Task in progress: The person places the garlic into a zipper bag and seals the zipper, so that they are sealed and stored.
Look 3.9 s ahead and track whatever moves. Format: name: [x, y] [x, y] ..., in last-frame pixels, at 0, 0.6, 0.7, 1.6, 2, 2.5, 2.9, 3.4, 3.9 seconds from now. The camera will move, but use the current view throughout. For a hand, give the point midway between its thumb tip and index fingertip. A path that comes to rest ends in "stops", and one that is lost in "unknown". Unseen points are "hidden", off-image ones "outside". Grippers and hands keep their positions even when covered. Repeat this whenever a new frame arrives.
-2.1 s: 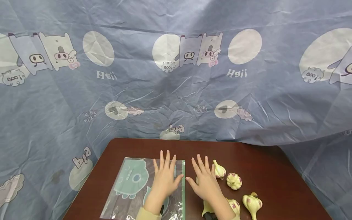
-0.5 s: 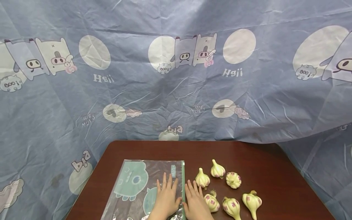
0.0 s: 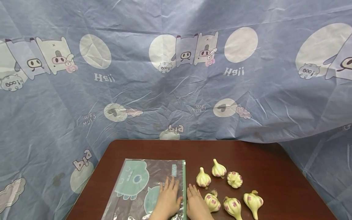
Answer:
left hand: [184, 191] [187, 195] [187, 195] [186, 192] [185, 193] [177, 192] [179, 194] [171, 188] [159, 183]
right hand: [191, 197] [192, 198] [192, 198] [191, 197] [190, 199] [185, 198] [182, 197] [184, 198] [186, 198]

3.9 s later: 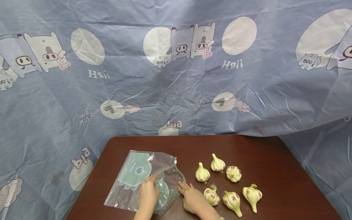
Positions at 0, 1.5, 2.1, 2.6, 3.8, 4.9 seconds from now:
left hand: [158, 179] [168, 180] [164, 179] [171, 181] [176, 190] [174, 186]
right hand: [186, 193] [184, 192] [185, 191] [183, 189] [187, 191] [213, 193]

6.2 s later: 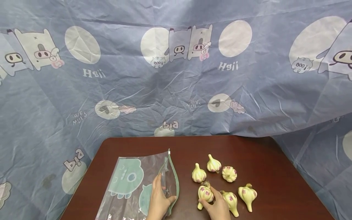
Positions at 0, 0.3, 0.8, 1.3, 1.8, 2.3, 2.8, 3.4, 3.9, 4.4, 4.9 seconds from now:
garlic bulb: [206, 194] [204, 189] [199, 179] [178, 171] [174, 173] [173, 177] [171, 179] stops
right hand: [209, 194] [208, 189] [202, 178] [182, 172] [177, 174] [176, 179] [173, 182] [178, 177] [196, 175] [225, 181] [231, 194]

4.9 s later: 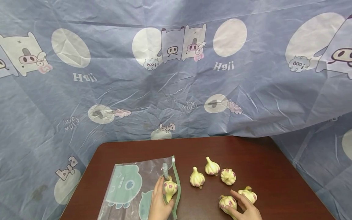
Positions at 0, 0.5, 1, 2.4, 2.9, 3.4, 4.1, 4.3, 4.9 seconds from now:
garlic bulb: [228, 205] [228, 204] [227, 204] [213, 185] [189, 180] [178, 191] [175, 195] [174, 193] [170, 184]
right hand: [231, 198] [231, 201] [231, 203] [218, 184] [195, 180] [183, 191] [179, 195] [179, 193] [172, 185]

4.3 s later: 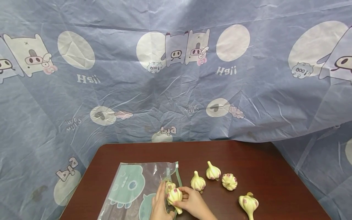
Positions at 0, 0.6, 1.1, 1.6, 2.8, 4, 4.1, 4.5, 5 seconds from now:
garlic bulb: [175, 197] [170, 188] [165, 190] [166, 191] stops
left hand: [171, 199] [170, 197] [168, 196] [168, 196] [168, 197] [168, 198] [168, 198] [168, 195] [163, 194]
right hand: [179, 197] [173, 189] [168, 192] [171, 191] [207, 178] [200, 182] stops

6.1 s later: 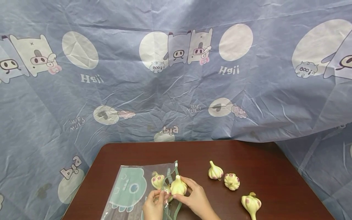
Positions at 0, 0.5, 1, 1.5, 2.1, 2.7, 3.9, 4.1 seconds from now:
garlic bulb: [178, 188] [176, 196] [173, 196] [161, 190] [159, 185] stops
right hand: [181, 185] [177, 194] [172, 197] [165, 188] [177, 188] [209, 193] [256, 200] [254, 199]

